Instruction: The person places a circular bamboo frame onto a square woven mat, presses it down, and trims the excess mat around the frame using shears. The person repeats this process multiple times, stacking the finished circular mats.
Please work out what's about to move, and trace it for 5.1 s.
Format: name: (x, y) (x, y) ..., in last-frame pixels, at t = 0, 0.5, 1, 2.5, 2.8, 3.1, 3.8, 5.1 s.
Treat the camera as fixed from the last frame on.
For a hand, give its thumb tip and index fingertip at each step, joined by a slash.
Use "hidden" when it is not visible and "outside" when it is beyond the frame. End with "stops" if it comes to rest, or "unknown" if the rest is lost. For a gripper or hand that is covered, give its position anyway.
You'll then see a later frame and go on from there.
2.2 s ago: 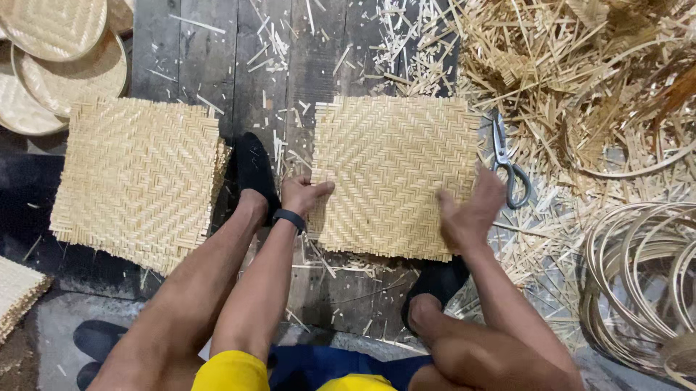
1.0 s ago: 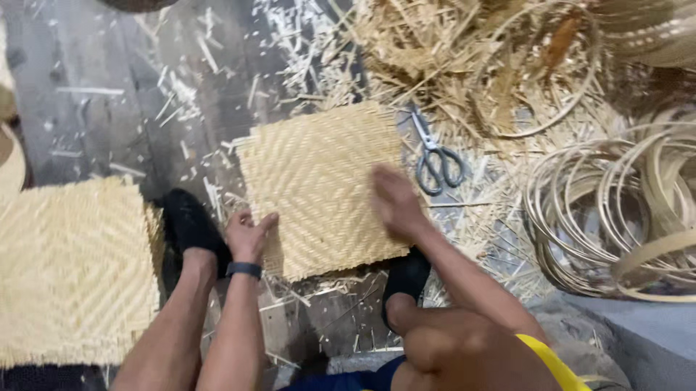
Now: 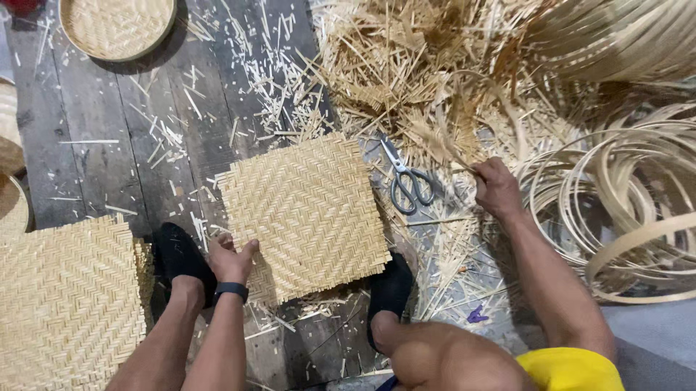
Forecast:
woven bamboo mat: (304, 217) (320, 204) (320, 204) (320, 204) (320, 204) (320, 204) (320, 204) (330, 204)
bamboo hoop: (478, 125) (381, 159) (281, 180) (301, 215) (305, 209) (308, 205) (312, 216) (313, 201)
left hand: (256, 243)/(223, 236) (265, 135)/(300, 132) (169, 227)/(193, 226) (246, 226)/(237, 214) (249, 226)/(243, 210) (253, 223)/(246, 212) (259, 228)/(253, 220) (295, 149)/(295, 147)
right hand: (477, 177)/(472, 170) (484, 232)/(452, 230) (465, 178)/(462, 152) (362, 195)/(365, 185) (365, 190)/(368, 183) (368, 190)/(371, 185) (370, 197)/(376, 192) (305, 264)/(296, 239)

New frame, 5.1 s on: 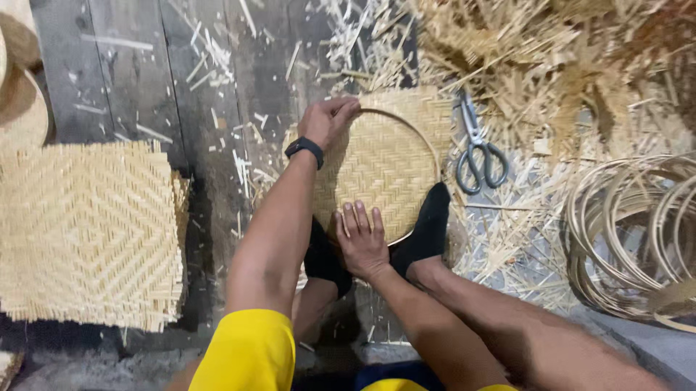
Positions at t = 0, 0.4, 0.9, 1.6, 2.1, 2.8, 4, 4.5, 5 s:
woven bamboo mat: (375, 174) (371, 180) (365, 181) (367, 182) (369, 188) (360, 186) (359, 148) (340, 176) (351, 192)
bamboo hoop: (373, 178) (369, 185) (366, 182) (367, 183) (371, 187) (361, 185) (359, 149) (340, 179) (352, 196)
left hand: (356, 106)/(353, 103) (359, 107)/(354, 108) (354, 102)/(343, 126) (356, 103)/(346, 119) (292, 127)/(282, 119) (278, 156)/(285, 153) (282, 147)/(283, 153) (230, 174)/(251, 179) (301, 183)/(271, 175)
right hand: (341, 240)/(338, 213) (380, 121)/(383, 100) (411, 132)/(411, 128) (415, 123)/(414, 132) (311, 113)/(338, 131) (329, 210)/(333, 160) (452, 159)/(462, 151) (472, 161)/(438, 155) (403, 181)/(423, 152)

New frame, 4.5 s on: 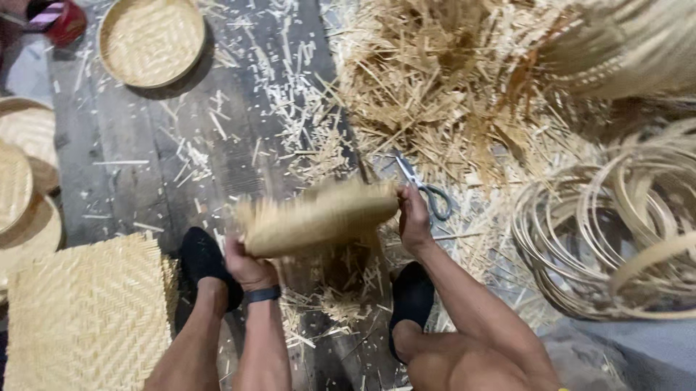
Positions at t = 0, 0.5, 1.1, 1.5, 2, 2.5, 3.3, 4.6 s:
woven bamboo mat: (318, 219) (331, 234) (347, 240) (342, 245) (337, 231) (343, 229) (342, 236) (334, 237)
bamboo hoop: (318, 222) (333, 238) (347, 244) (342, 250) (336, 233) (343, 231) (342, 236) (334, 238)
round wooden mold: hidden (334, 232) (347, 240) (342, 246) (337, 231) (344, 229) (342, 233) (336, 235)
metal shears: (420, 187) (420, 187) (420, 187) (417, 184) (420, 204) (415, 217) (397, 198) (397, 198)
left hand: (230, 234)/(248, 238) (290, 235)/(265, 233) (327, 262)/(313, 235) (344, 238)/(309, 222) (374, 242)/(341, 206) (377, 251)/(358, 209) (367, 263)/(364, 216) (370, 254)/(343, 221)
right hand: (414, 186)/(389, 188) (369, 215)/(381, 191) (353, 234)/(341, 208) (413, 202)/(421, 193) (421, 228)/(424, 224) (418, 226)/(429, 217) (400, 208)/(410, 195) (395, 208)/(407, 194)

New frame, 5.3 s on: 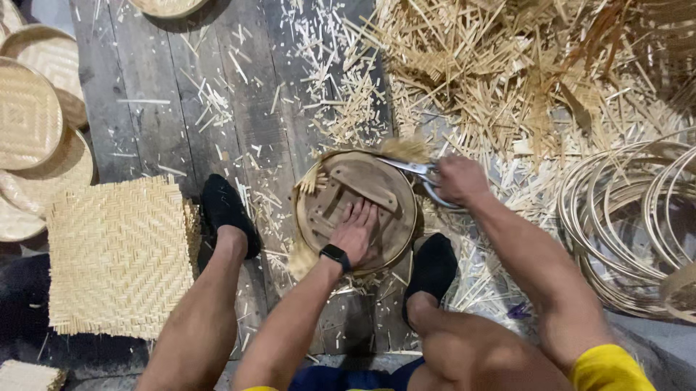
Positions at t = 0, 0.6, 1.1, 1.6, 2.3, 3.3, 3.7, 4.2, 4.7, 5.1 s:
metal shears: (426, 172) (432, 178) (435, 175) (436, 176) (396, 165) (405, 167) (411, 171) (400, 167) (411, 172) (454, 152)
ragged strip of mat trimmings: hidden hidden hidden hidden (409, 160) (409, 160) (409, 160) (409, 160) (446, 194) (463, 192)
left hand: (374, 247)/(373, 204) (379, 234)/(354, 192) (388, 231)/(364, 185) (376, 248)/(373, 197) (355, 261)/(380, 214) (388, 246)/(370, 202) (379, 256)/(376, 210) (364, 261)/(378, 219) (356, 249)/(376, 229) (351, 253)/(371, 235)
right hand: (428, 179)/(444, 172) (438, 191)/(451, 177) (445, 186)/(455, 176) (445, 188)/(454, 175) (414, 181)/(430, 159) (437, 179)/(433, 161) (429, 178)/(441, 172) (432, 186)/(434, 158) (435, 175)/(434, 160) (460, 158)/(459, 149)

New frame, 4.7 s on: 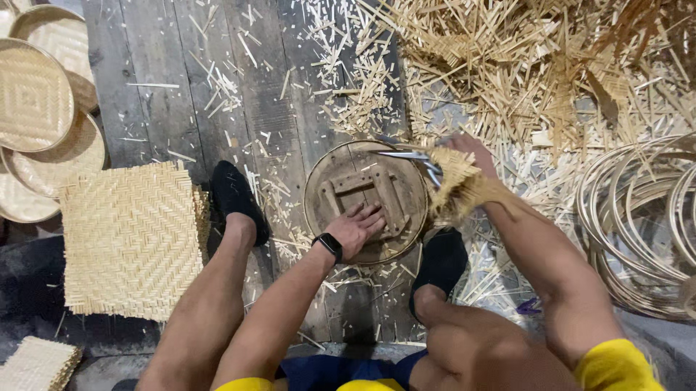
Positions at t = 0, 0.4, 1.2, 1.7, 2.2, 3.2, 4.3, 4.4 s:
round wooden mold: (365, 202) (363, 205) (370, 199) (377, 197) (382, 197) (363, 203) (355, 204) (342, 211)
metal shears: (422, 160) (468, 138) (532, 141) (491, 139) (495, 145) stops
ragged strip of mat trimmings: (459, 187) (476, 184) (485, 106) hidden hidden hidden hidden hidden
left hand: (364, 238)/(384, 218) (358, 241)/(379, 224) (351, 261)/(375, 225) (366, 155)/(364, 149) (385, 155)/(375, 157) (313, 209)/(310, 213) (341, 231)/(335, 234) (337, 230)/(326, 233)
right hand: (447, 163)/(446, 147) (473, 144)/(473, 135) (514, 142)/(537, 151) (483, 168)/(503, 158) (416, 194)/(421, 199) (422, 220)/(424, 215) (421, 203)/(436, 182) (392, 211)/(408, 182)

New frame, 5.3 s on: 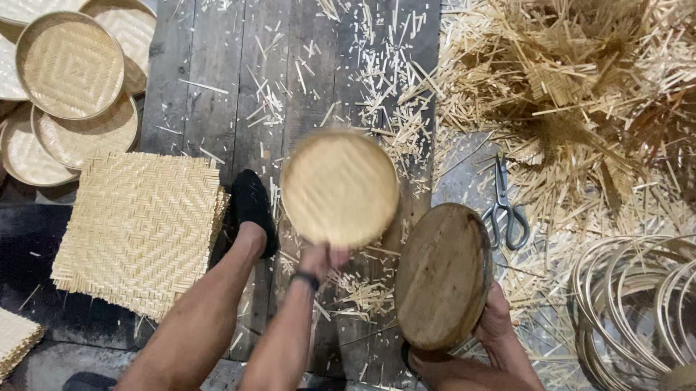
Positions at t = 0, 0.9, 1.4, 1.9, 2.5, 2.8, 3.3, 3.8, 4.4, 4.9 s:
woven bamboo mat: (339, 189) (263, 12) stops
bamboo hoop: (339, 189) (263, 14) stops
round wooden mold: (443, 276) (372, 234) hidden hidden (345, 197) (345, 197) hidden hidden hidden hidden
woven bamboo mat: (138, 234) (133, 217) (385, 216) (397, 219) (405, 217) (422, 210) (384, 211) (368, 205) (384, 217) (384, 217)
bamboo hoop: hidden hidden hidden hidden hidden hidden hidden outside (586, 329) (414, 216)
left hand: (324, 239)/(327, 236) (185, 207)/(178, 210) (375, 280)/(385, 259) (336, 220)/(325, 217) (355, 237)/(349, 233) (383, 255)/(384, 255) (324, 220)/(314, 222) (313, 213)/(300, 209) (445, 285)/(451, 246) (297, 173)/(313, 193)
right hand: (483, 282)/(462, 266) (451, 252)/(428, 244) (473, 233)/(453, 232) (455, 238)/(457, 229) (390, 255)/(397, 223) (392, 257)/(399, 223) (393, 249)/(399, 217) (686, 342)/outside (638, 382)/(636, 369) (559, 203)/(529, 183)

